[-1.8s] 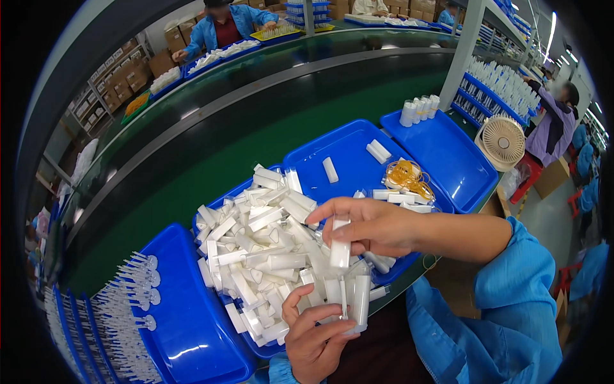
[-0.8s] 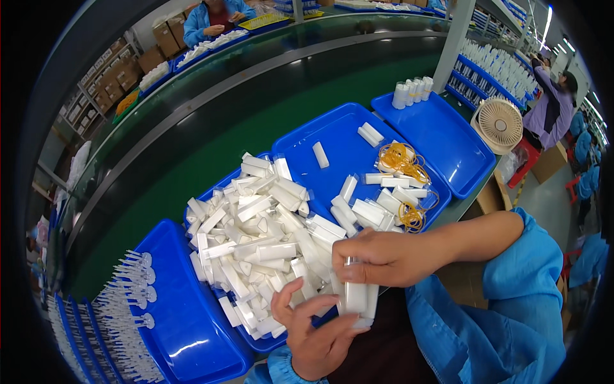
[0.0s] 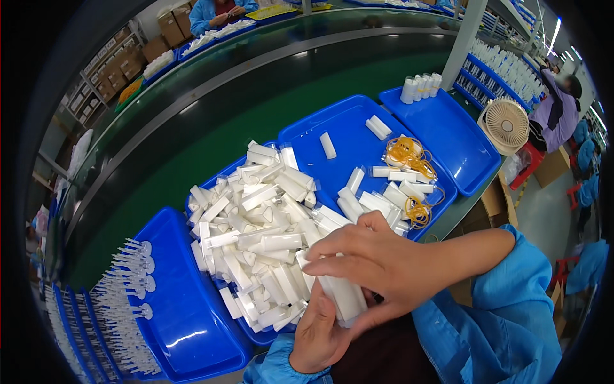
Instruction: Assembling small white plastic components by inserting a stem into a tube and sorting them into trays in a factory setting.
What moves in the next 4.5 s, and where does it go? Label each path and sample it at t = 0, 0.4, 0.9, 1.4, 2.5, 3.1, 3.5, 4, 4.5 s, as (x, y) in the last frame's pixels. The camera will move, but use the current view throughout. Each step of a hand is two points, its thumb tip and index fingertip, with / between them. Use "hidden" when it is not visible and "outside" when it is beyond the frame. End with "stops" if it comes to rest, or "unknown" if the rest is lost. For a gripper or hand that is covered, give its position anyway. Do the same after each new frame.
white tube cluster on round base: (340, 293) (362, 316) (361, 314) (360, 312) (309, 316) (320, 322) (344, 319) (404, 92) (403, 91)
yellow rubber band: hidden hidden hidden (394, 186) (331, 353) (328, 307) (332, 313) hidden hidden
left hand: (321, 293)/(350, 259) (363, 333)/(361, 296) (383, 338)/(369, 326) (375, 325)/(368, 316) (340, 309)/(264, 263) (350, 304)/(270, 285) (351, 330)/(329, 295) (163, 316)/(143, 296) (148, 292)/(137, 278)
right hand: (346, 311)/(315, 278) (367, 338)/(346, 330) (409, 205)/(411, 198) (399, 189)/(399, 182) (409, 375)/(375, 380) (346, 333)/(314, 305) (368, 329)/(348, 304) (403, 93)/(403, 82) (385, 101)/(386, 87)

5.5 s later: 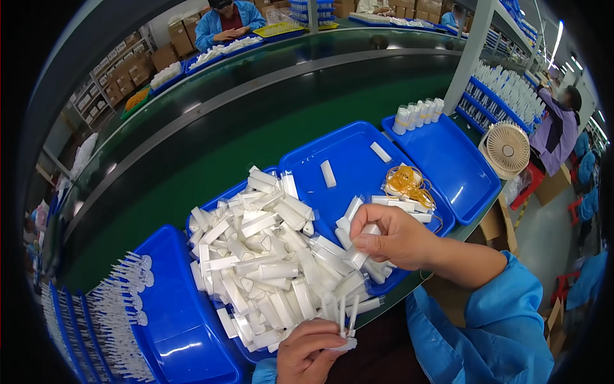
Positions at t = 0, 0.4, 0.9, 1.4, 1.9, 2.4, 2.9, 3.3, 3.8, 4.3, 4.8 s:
round white base with stems: (342, 331) (352, 322) (353, 317) (358, 319) (360, 318) (352, 314) (341, 319) (334, 318) (343, 319) (349, 321) (348, 322)
white plastic tube: (362, 247) (371, 259) (367, 258) (382, 268) (380, 278) (364, 301) (351, 300) (345, 299) (355, 307) (363, 309) (358, 309)
white plastic tube: (381, 152) (381, 152) (381, 152) (381, 152) (381, 152) (381, 152) (374, 147) (347, 216) (346, 254) (360, 269) (357, 304)
left hand: (344, 345)/(340, 340) (351, 337)/(352, 331) (351, 330)/(354, 323) (355, 328)/(359, 323) (357, 328)/(363, 326) (350, 322)/(343, 312) (341, 333)/(330, 322) (333, 332)/(326, 321) (340, 330)/(339, 323) (343, 334)/(350, 330) (347, 332)/(332, 315)
right hand: (354, 241)/(354, 241) (356, 231)/(372, 255) (350, 223)/(362, 257) (365, 267)/(382, 259) (365, 267)/(378, 265) (357, 300)/(363, 288) (372, 155)/(376, 144) (341, 219)/(332, 214) (338, 251)/(328, 243) (354, 275)/(360, 265) (350, 314)/(352, 299)

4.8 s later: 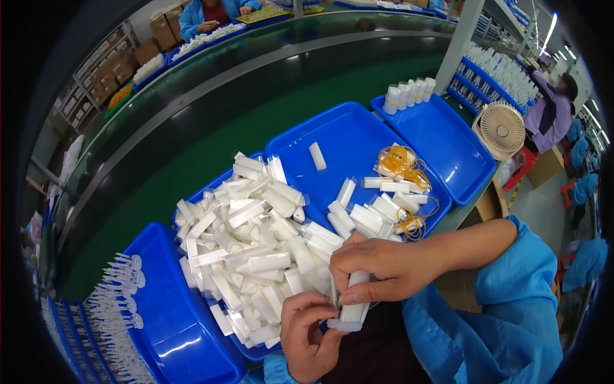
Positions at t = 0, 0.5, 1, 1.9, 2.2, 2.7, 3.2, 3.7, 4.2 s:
round white base with stems: (346, 314) (331, 321) (340, 321) (354, 317) (355, 318) (357, 330) (336, 321) (346, 311) (349, 314)
white plastic tube: (355, 296) (343, 308) (350, 308) (376, 310) (375, 309) hidden hidden hidden hidden
white plastic tube: (318, 156) (318, 161) (330, 208) (371, 253) (366, 271) (366, 316) (339, 303) (356, 296) (362, 299)
white plastic tube: (345, 192) (345, 192) (345, 192) (345, 192) (345, 192) (345, 192) (340, 193) (343, 241) (347, 258)
left hand: (346, 325)/(328, 307) (335, 334)/(319, 325) (337, 335)/(333, 326) (348, 330)/(354, 331) (346, 331)/(353, 334) (357, 340)/(339, 329) (336, 338)/(324, 330) (352, 333)/(351, 326) (356, 337)/(356, 329)
right hand: (348, 306)/(349, 289) (329, 157)/(312, 157) (337, 217)/(323, 204) (367, 276)/(356, 267) (359, 287)/(357, 278) (360, 331)/(354, 317) (352, 191)/(347, 185) (343, 230)/(332, 227) (342, 241)/(330, 245)

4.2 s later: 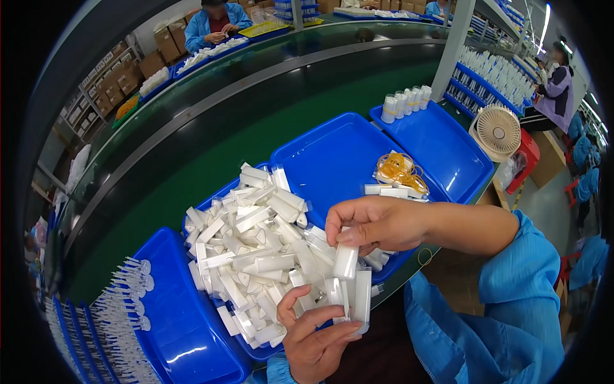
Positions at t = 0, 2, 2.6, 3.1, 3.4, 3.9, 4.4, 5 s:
round white base with stems: (350, 311) (345, 324) (343, 335) (340, 326) (328, 319) (323, 354) (291, 334) (341, 329)
white plastic tube: (346, 254) (347, 314) hidden hidden hidden hidden hidden hidden
yellow rubber band: hidden hidden hidden hidden (379, 234) (375, 259) (320, 355) (340, 330)
left hand: (357, 333)/(356, 325) (316, 315)/(327, 271) (366, 343)/(367, 322) (372, 342)/(353, 313) (365, 325)/(348, 316) (363, 348)/(344, 327) (338, 331)/(252, 280) (365, 326)/(285, 293)
right hand: (342, 240)/(331, 245) (344, 316)/(331, 297) (365, 355)/(335, 359) (400, 216)/(399, 211) (384, 230)/(383, 228) (386, 225)/(374, 253) (438, 348)/(404, 369) (358, 344)/(337, 326)

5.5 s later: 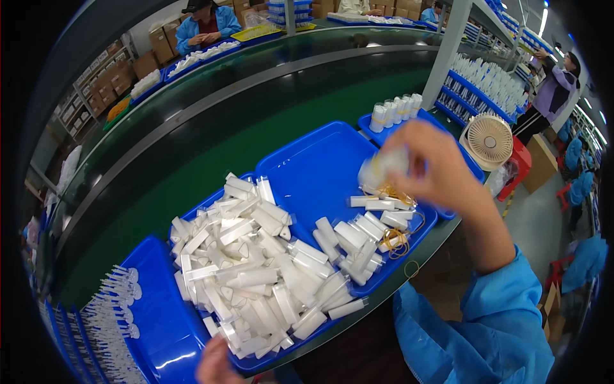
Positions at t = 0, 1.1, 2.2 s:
round white base with stems: (384, 167) (426, 108) (427, 115)
yellow rubber band: (375, 170) hidden (426, 118)
round white base with stems: hidden (122, 311) (328, 335)
white plastic tube: (363, 201) (363, 201) (338, 265)
left hand: (264, 382)/(227, 368) (136, 324)/(124, 310) (332, 348)/(329, 344)
right hand: (395, 179)/(391, 155) (421, 108)/(424, 93) (336, 254)/(314, 221)

